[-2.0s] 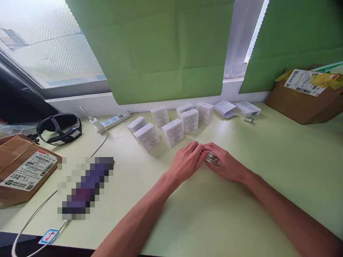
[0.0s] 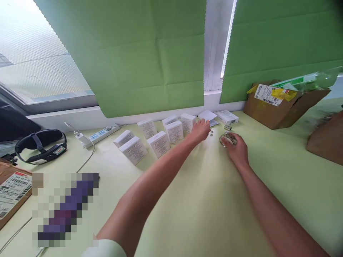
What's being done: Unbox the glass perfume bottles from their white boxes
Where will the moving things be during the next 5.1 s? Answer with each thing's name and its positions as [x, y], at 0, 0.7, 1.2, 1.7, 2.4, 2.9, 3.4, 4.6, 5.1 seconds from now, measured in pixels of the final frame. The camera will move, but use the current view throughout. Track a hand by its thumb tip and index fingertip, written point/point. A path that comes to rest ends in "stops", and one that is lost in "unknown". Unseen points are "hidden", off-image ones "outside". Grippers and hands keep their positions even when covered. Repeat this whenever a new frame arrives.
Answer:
white printed perfume box: [188, 122] [199, 120] [197, 160] [196, 163] [197, 160] [196, 160] [195, 165] stops
left hand: [207, 130]/[207, 123] [198, 119]/[198, 114] [185, 162]/[188, 151] [185, 164]/[185, 153] [182, 161]/[180, 165] [180, 159]/[185, 161] [177, 155]/[180, 168] [185, 165]/[186, 166] [186, 168]/[184, 174]
right hand: [223, 138]/[227, 134] [210, 140]/[219, 128] [199, 157]/[197, 151] [196, 158]/[197, 146] [200, 154]/[199, 145] [201, 149]/[198, 150] [201, 151]/[195, 152] [188, 173]/[189, 150] [190, 174]/[188, 150]

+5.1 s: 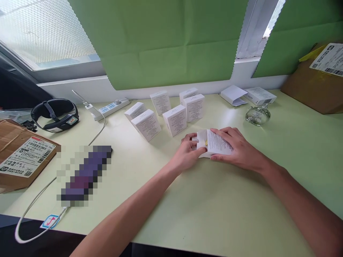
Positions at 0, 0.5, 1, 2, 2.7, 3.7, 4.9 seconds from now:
white printed perfume box: [219, 143] [237, 143] [258, 92] [218, 95] stops
white cardboard insert: [202, 141] [209, 142] [211, 142] [207, 130] [214, 110] stops
round pink glass perfume bottle: hidden hidden [216, 148] hidden [232, 141] [236, 137] [234, 140]
gold perfume cap: hidden hidden [202, 145] hidden [222, 131] [219, 118] [218, 120]
left hand: [208, 148]/[206, 155] [196, 143]/[194, 150] [198, 139]/[198, 131] [200, 132]/[207, 122] [215, 84]/[214, 79] [224, 123]/[227, 117] [228, 132]/[222, 138]
right hand: [213, 156]/[211, 130] [233, 153]/[227, 131] [256, 110]/[263, 79] [222, 138]/[213, 132] [233, 151]/[222, 140] [229, 139]/[222, 135] [224, 142]/[220, 136]

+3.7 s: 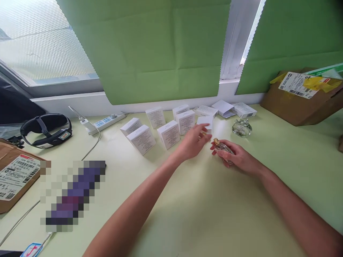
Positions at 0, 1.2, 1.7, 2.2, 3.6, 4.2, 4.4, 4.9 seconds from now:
round pink glass perfume bottle: [223, 149] [222, 152] [227, 146] [227, 140] [220, 134] stops
small gold spray nozzle: [215, 141] hidden hidden [218, 121] stops
opened white perfume box: [244, 110] [244, 110] [244, 110] [244, 110] [244, 110] [252, 104] [255, 116] [255, 116]
left hand: [212, 137]/[214, 131] [216, 145]/[212, 151] [200, 132]/[199, 142] [207, 138]/[207, 140] [205, 151]/[212, 146] [205, 150]/[212, 149] stops
right hand: [217, 152]/[212, 147] [213, 154]/[210, 148] [217, 148]/[216, 142] [227, 136]/[225, 131] [262, 104]/[265, 105] [250, 111]/[264, 97] unknown

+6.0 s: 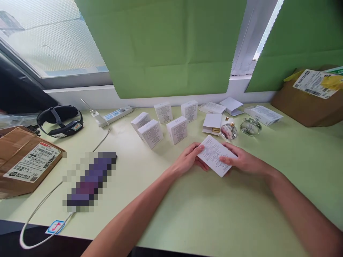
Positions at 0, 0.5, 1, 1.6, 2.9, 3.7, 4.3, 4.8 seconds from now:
white printed perfume box: [217, 155] [220, 162] [224, 163] [226, 160] [222, 156] [220, 163] [221, 160] [249, 163]
white cardboard insert: hidden hidden hidden hidden hidden [199, 163] [200, 161] [214, 159]
left hand: [205, 144]/[208, 150] [208, 155]/[210, 147] [205, 155]/[209, 145] [204, 153]/[211, 153] [201, 156]/[199, 141] [198, 147]/[196, 163] [201, 154]/[194, 161] [195, 152]/[191, 158]
right hand: [218, 157]/[211, 146] [220, 160]/[212, 149] [224, 160]/[214, 148] [227, 156]/[218, 144] [224, 153]/[218, 142] [224, 176]/[214, 149] [226, 173]/[217, 146] [255, 176]/[242, 148]

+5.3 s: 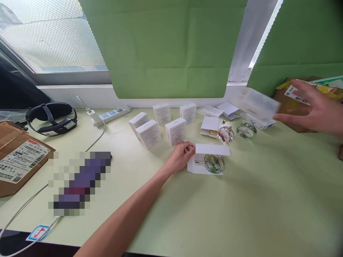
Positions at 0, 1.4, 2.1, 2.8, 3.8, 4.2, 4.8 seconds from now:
white printed perfume box: [259, 106] [221, 111] stops
white cardboard insert: [210, 156] [203, 114] stops
round clear glass perfume bottle: [214, 163] [227, 164] [223, 152] [224, 156] [252, 143] [250, 142] [247, 139]
silver perfume cap: [199, 162] [218, 152] [199, 128] hidden hidden hidden hidden
small silver spray nozzle: hidden hidden [216, 142] [218, 145] [206, 136] stops
white printed perfume box: [176, 131] [176, 131] [176, 131] [176, 131] [176, 131] [178, 133] [210, 161]
left hand: [196, 149]/[197, 152] [217, 154]/[222, 161] [201, 129]/[194, 137] [215, 144]/[218, 148] [209, 140]/[206, 136] [182, 129]/[180, 121] [203, 149]/[200, 142]
right hand: [281, 111]/[299, 83] [222, 165]/[214, 161] [216, 152]/[213, 144] [216, 156]/[212, 151] [248, 141]/[249, 135] unknown

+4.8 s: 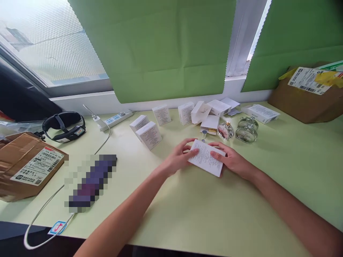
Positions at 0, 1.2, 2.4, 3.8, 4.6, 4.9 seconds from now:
white printed perfume box: [207, 158] [212, 161] [213, 155] [212, 157] [220, 158] [258, 166]
white cardboard insert: hidden hidden hidden [194, 156] [198, 158] [200, 161]
left hand: [199, 147]/[197, 140] [196, 159]/[200, 160] [198, 156]/[196, 163] [197, 161]/[193, 151] [188, 154]/[185, 160] [185, 157]/[181, 159]
right hand: [211, 152]/[205, 145] [213, 178]/[206, 148] [210, 169]/[210, 145] [210, 172]/[208, 146] [221, 173]/[215, 147] [263, 177]/[250, 148]

